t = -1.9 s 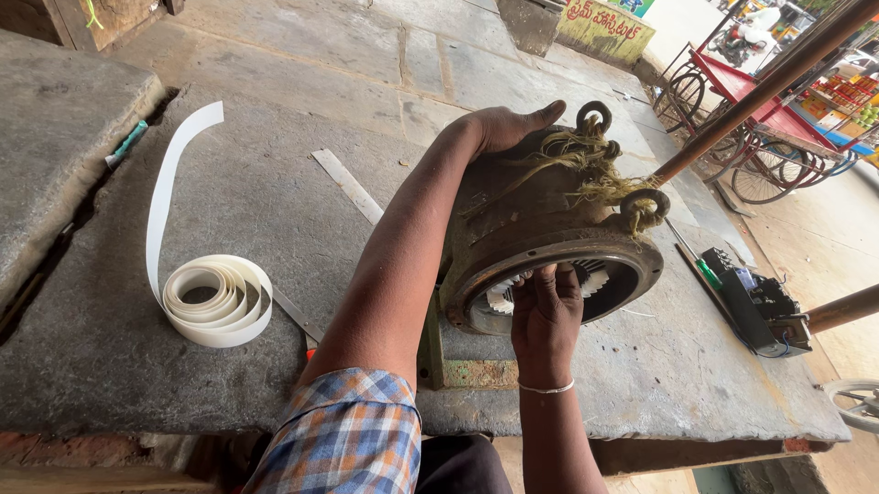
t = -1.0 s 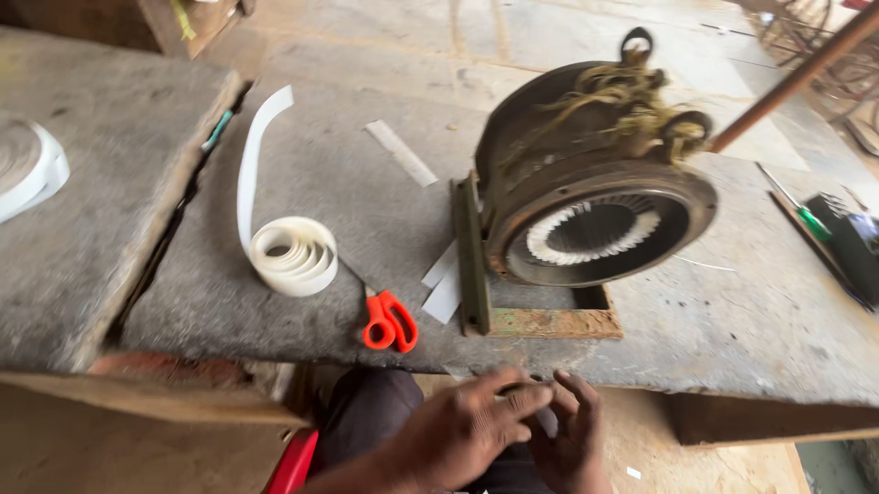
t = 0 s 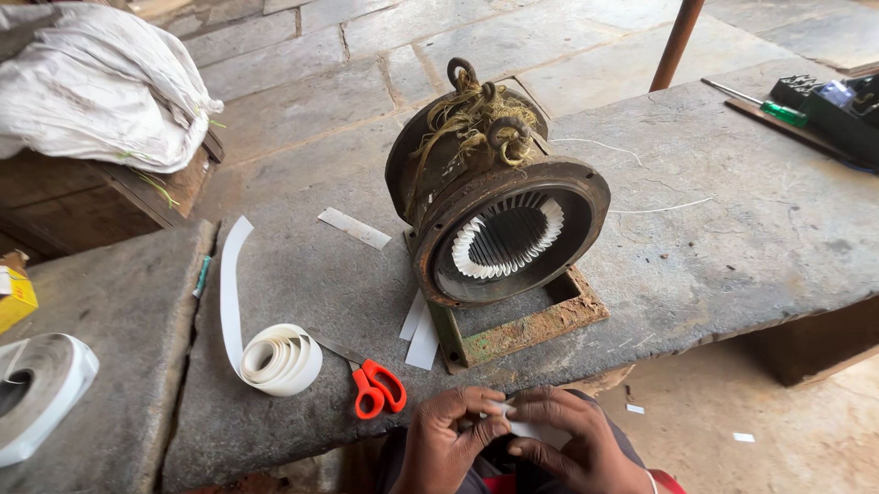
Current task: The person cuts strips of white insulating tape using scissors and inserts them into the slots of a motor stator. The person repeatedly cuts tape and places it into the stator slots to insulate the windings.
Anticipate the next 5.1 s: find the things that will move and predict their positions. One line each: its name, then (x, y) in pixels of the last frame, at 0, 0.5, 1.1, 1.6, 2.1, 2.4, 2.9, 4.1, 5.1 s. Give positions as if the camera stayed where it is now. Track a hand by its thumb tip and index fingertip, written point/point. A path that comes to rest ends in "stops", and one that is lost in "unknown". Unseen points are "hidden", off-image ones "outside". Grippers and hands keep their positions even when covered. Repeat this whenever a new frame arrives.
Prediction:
white insulating strip: (530, 429) (488, 294) (505, 276) (498, 254) (487, 244) (479, 235) (470, 227) hidden hidden
left hand: (504, 422)/(499, 412) (463, 283)/(451, 270) (413, 80)/(422, 108) (444, 91)/(438, 134) (444, 91)/(442, 129) (438, 95)/(439, 126) (440, 95)/(431, 132) (439, 81)/(454, 117) (435, 79)/(440, 110)
right hand: (515, 455)/(508, 410) (510, 335)/(491, 298) (511, 253)/(486, 231) (506, 226)/(482, 230) (501, 233)/(481, 238) (492, 230)/(478, 233) (487, 225)/(476, 230) (466, 221)/(475, 216) (456, 215)/(462, 210)

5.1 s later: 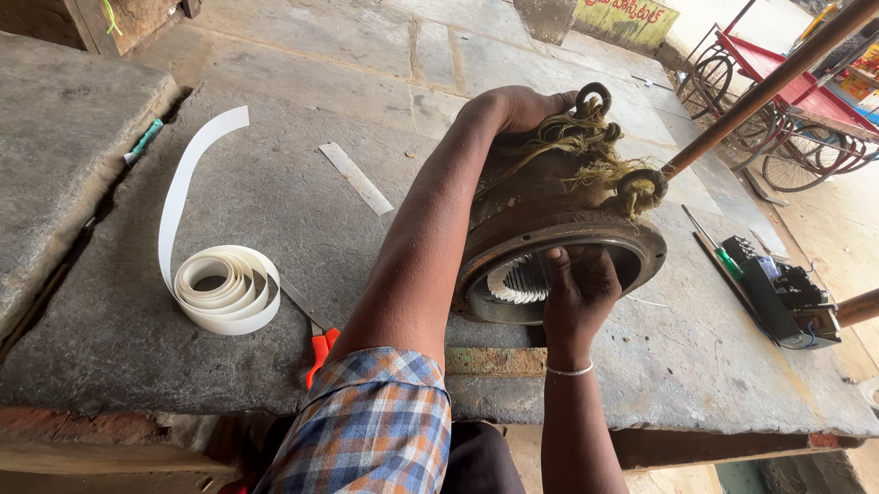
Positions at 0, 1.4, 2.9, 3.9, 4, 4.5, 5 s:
white insulating strip: hidden outside (551, 307) (538, 316) (537, 316) (537, 317) (528, 312)
left hand: (580, 97)/(549, 124) outside (587, 87)/(582, 89) (550, 107)/(522, 123) (552, 107)/(524, 122) (551, 107)/(523, 125) (566, 110)/(546, 150)
right hand: (552, 250)/(561, 247) outside/(459, 478) (614, 300)/(589, 264) (604, 305)/(572, 272) (602, 305)/(570, 271) (604, 302)/(569, 270) (588, 281)/(563, 262)

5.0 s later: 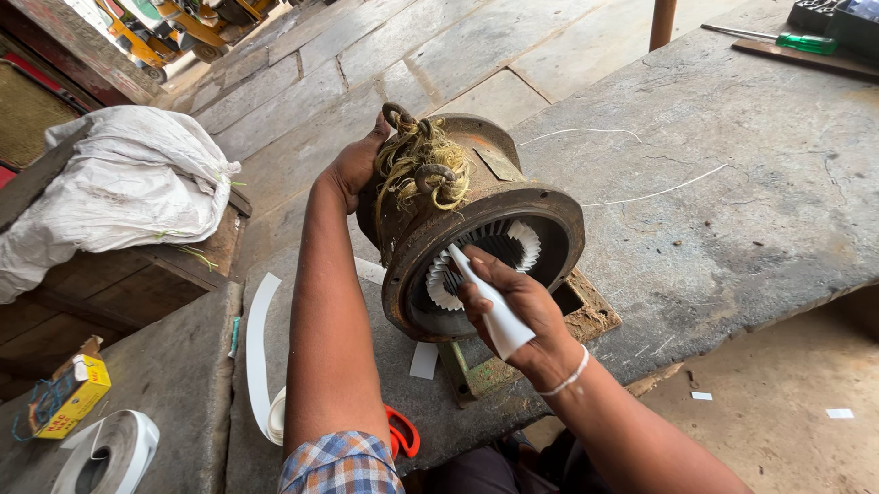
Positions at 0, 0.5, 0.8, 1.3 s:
white insulating strip: (490, 302) (476, 293) (471, 286) (451, 276)
right hand: (485, 261)/(464, 253) (480, 270)/(459, 279) (481, 266)/(456, 277) (466, 263)/(446, 272)

